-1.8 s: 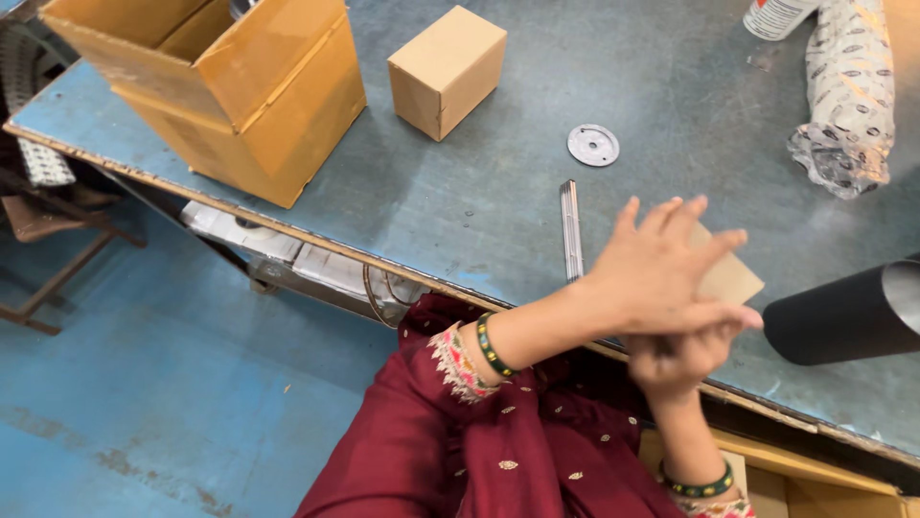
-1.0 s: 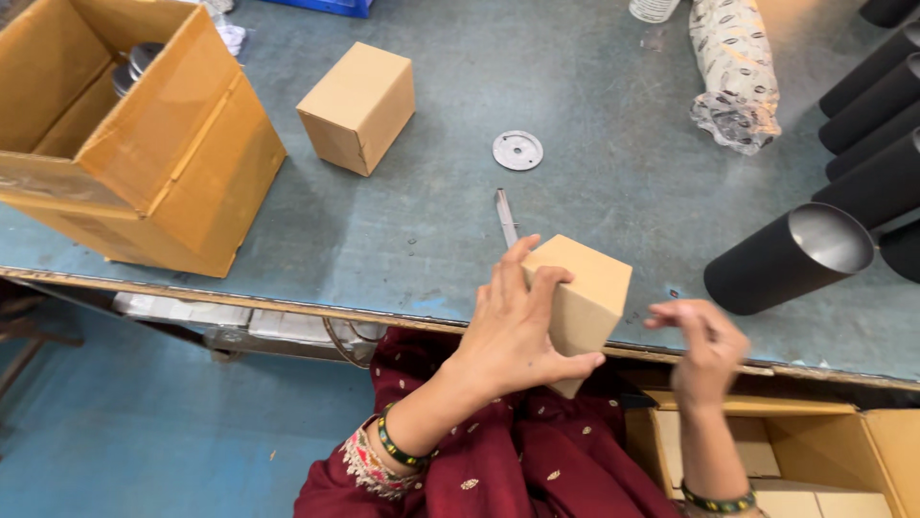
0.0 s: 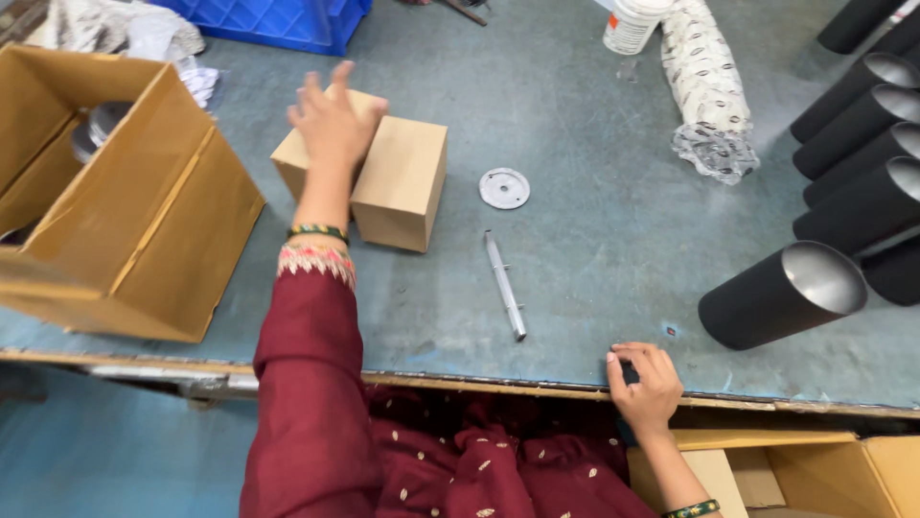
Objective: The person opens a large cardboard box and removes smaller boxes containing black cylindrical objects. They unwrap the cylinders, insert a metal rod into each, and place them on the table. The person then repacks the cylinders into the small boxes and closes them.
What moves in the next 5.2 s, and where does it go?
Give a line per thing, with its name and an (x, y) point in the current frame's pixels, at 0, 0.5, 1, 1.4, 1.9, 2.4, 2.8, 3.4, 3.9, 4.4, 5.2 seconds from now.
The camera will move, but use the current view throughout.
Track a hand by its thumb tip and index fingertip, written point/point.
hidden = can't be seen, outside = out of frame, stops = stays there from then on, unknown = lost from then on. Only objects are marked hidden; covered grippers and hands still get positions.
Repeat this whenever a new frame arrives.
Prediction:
small brown cardboard box: (400, 181) (400, 181) (407, 180) (353, 183) stops
small brown cardboard box: (305, 152) (328, 163) (325, 167) (268, 177) (278, 191) stops
metal rod with two pins: (505, 285) (505, 285) (505, 285) (505, 285) (505, 285) (516, 297) (526, 286) (591, 293) (623, 360) (634, 402) (577, 371)
black metal cylinder: (781, 294) (781, 294) (781, 294) (781, 294) (781, 294) (767, 305) (783, 343) (634, 339) (630, 352) (627, 355) (621, 361)
black disc with holes: hidden hidden hidden hidden hidden hidden hidden (598, 313) (588, 333) (580, 328) hidden
left hand: (391, 103)/(345, 58) (360, 129)/(320, 111) (449, 185)/(420, 131) (387, 177)/(353, 132) (422, 215)/(400, 179) (506, 277)/(472, 257) (513, 266)/(518, 256) (560, 293)/(568, 255) (587, 341)/(604, 308) (578, 370)/(610, 354) (532, 347)/(540, 317)
right hand: (614, 352)/(617, 355) (613, 353)/(618, 353) (613, 354)/(618, 354) (608, 353)/(614, 353) (583, 361)/(593, 366) (748, 271)/(817, 221) (773, 347)/(841, 306) (715, 357)/(666, 324) (703, 363)/(656, 335) (694, 364)/(659, 341) (684, 382)/(677, 328)

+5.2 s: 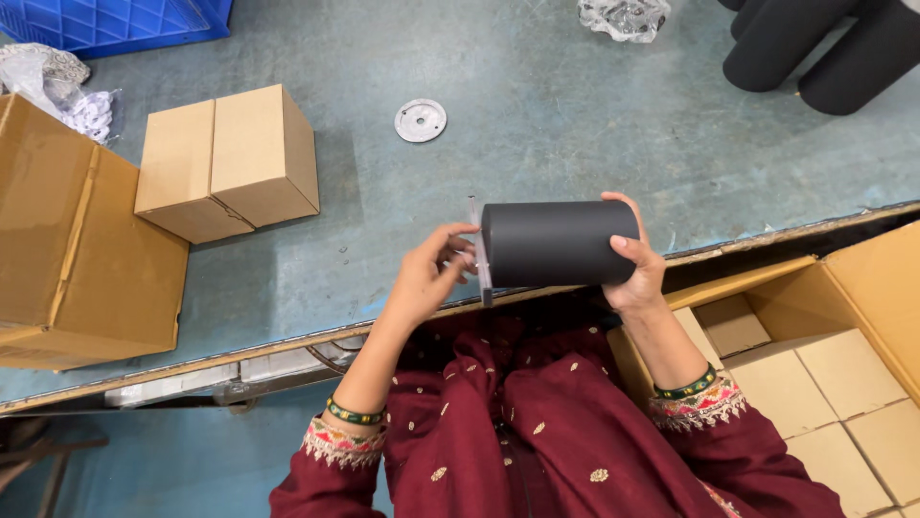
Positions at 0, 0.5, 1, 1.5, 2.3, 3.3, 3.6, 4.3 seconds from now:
metal rod with two pins: (480, 253) (468, 244) (463, 234) (441, 229) (460, 223) (476, 235) (472, 229) (484, 248)
black metal cylinder: (561, 243) (547, 236) (550, 245) (587, 195) (583, 206) (581, 219) stops
black disc with holes: hidden hidden hidden hidden (526, 205) (515, 226) stops
left hand: (470, 254)/(471, 224) (473, 221)/(482, 231) (461, 213)/(480, 224) (440, 216)/(452, 216) (486, 229)/(477, 203) (496, 230)/(485, 211) (494, 227)/(484, 206) (484, 245)/(489, 212)
right hand: (616, 242)/(607, 195) (579, 271)/(600, 204) (578, 283)/(581, 234) (635, 179)/(639, 149) (647, 185)/(615, 172) (641, 202)/(615, 176) stops

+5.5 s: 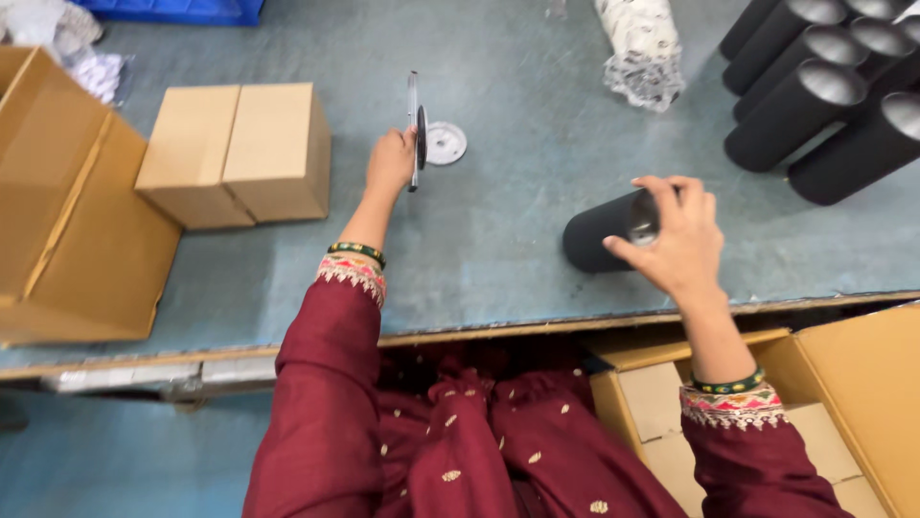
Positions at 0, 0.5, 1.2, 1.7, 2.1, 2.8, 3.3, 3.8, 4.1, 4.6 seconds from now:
small brown cardboard box: (651, 399) (651, 399) (651, 399) (651, 399) (651, 399) (651, 399) (651, 399) (656, 395) (667, 396) (745, 396)
metal rod with two pins: (414, 131) (442, 131) (430, 233) (434, 239) (435, 245) (426, 229) (444, 237) (468, 241) (471, 237) (455, 228)
black metal cylinder: (615, 232) (618, 200) (730, 202) (881, 165) (872, 116) hidden hidden (864, 144) stops
black disc with holes: (421, 138) (454, 147) stops
left hand: (419, 122)/(408, 143) (441, 132)/(444, 141) (421, 243)/(435, 248) (425, 246)/(434, 253) (428, 250)/(435, 258) (416, 239)/(423, 247) (434, 248)/(439, 253) (462, 249)/(464, 253) (468, 243)/(467, 244) (458, 235)/(445, 221)
right hand: (611, 244)/(636, 187) (574, 215)/(591, 162) (665, 242)/(711, 231) (814, 200)/(868, 207) (827, 135)/(868, 130) (824, 377)/(830, 373) (605, 405)/(656, 380) (636, 402)/(688, 376) (663, 408)/(712, 370) (748, 429)/(819, 357)

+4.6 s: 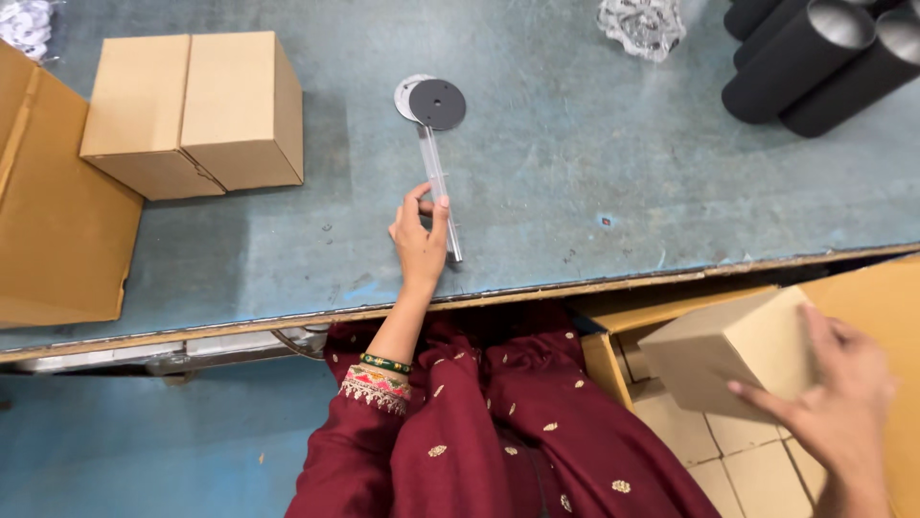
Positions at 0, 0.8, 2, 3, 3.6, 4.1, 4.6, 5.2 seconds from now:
small brown cardboard box: (733, 354) (578, 196) (597, 194) (572, 203) (556, 209) (566, 222) (557, 215) (554, 208)
metal rod with two pins: (441, 194) (404, 199) (395, 218) stops
left hand: (444, 201)/(430, 186) (412, 213)/(400, 186) (604, 221)/(596, 156) (594, 92)/(577, 86) (493, 138)/(507, 114) (565, 199)/(545, 170) (506, 228)/(510, 209) (496, 188)/(503, 158)
right hand: (733, 385)/(806, 314) (564, 244)/(623, 181) (563, 252)/(649, 185) (560, 245)/(636, 221) (578, 253)/(651, 207) (577, 200)/(599, 138) (631, 129)/(617, 103) (634, 164)/(639, 141)

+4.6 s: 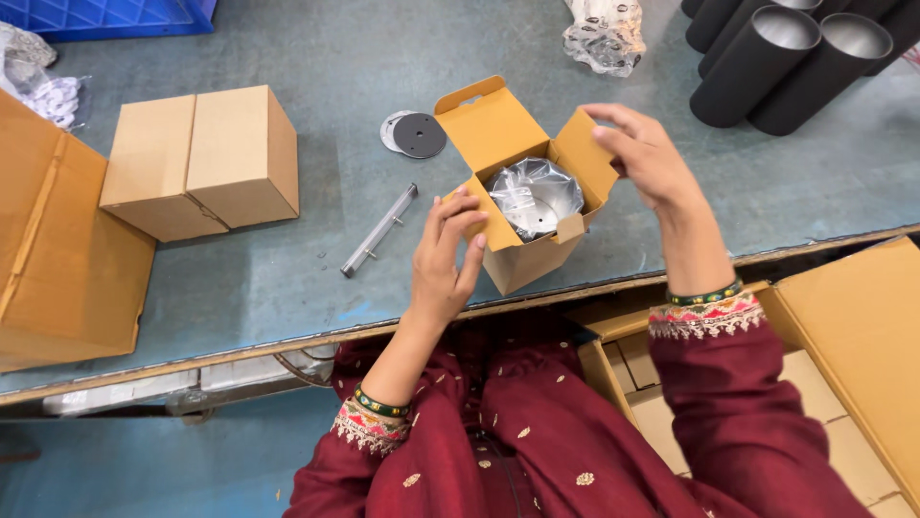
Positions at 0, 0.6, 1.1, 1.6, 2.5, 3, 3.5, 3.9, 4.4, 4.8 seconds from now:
black metal cylinder: (533, 199) (533, 199) (533, 199) (533, 199) (524, 185) (530, 167) (728, 65) (668, 163) stops
left hand: (480, 239)/(482, 221) (468, 202)/(471, 174) (502, 195)/(495, 191) (525, 182)/(523, 182) (543, 247)/(487, 142) (534, 241)/(472, 139) (527, 245)/(466, 144) (425, 203)/(431, 185) (489, 163)/(502, 144) (515, 184)/(510, 134)
right hand: (591, 138)/(578, 117) (599, 171)/(602, 149) (552, 211)/(526, 216) (574, 216)/(578, 202) (575, 208)/(559, 205) (573, 196)/(559, 186) (823, 39)/(815, 14) (676, 166)/(682, 156) (536, 256)/(551, 209) (539, 234)/(568, 191)

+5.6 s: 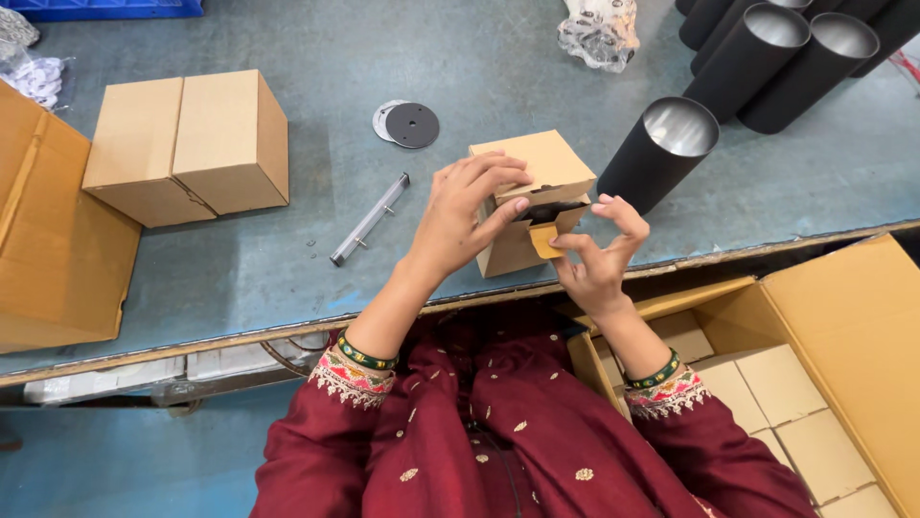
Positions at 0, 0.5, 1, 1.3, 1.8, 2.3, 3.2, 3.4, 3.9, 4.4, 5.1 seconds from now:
small brown cardboard box: (529, 199) (526, 191) (528, 187) (529, 188) (544, 190) (542, 188) (134, 255) stops
metal rod with two pins: (369, 220) (369, 220) (369, 220) (369, 220) (369, 220) (369, 220) (369, 220) (369, 220) (403, 227) (411, 242) (477, 211)
black metal cylinder: (655, 157) (655, 157) (655, 157) (655, 157) (655, 157) (655, 157) (655, 157) (655, 157) (652, 162) (684, 220) (566, 243)
left hand: (522, 205)/(522, 179) (527, 241)/(539, 202) (515, 240)/(539, 200) (519, 239)/(541, 200) (562, 238)/(577, 133) (563, 216)/(548, 138) (210, 294)/(120, 320) (320, 264)/(293, 245) (405, 231)/(400, 220) (409, 245)/(398, 238) (486, 233)/(467, 208)
right hand: (547, 236)/(558, 239) (544, 235)/(561, 225) (540, 239)/(548, 227) (543, 234)/(549, 226) (562, 193)/(590, 183) (575, 221)/(598, 204) (585, 279)/(599, 256) (588, 275)/(596, 262) (631, 155)/(664, 96) (732, 227)/(756, 198) (636, 240)/(598, 221)

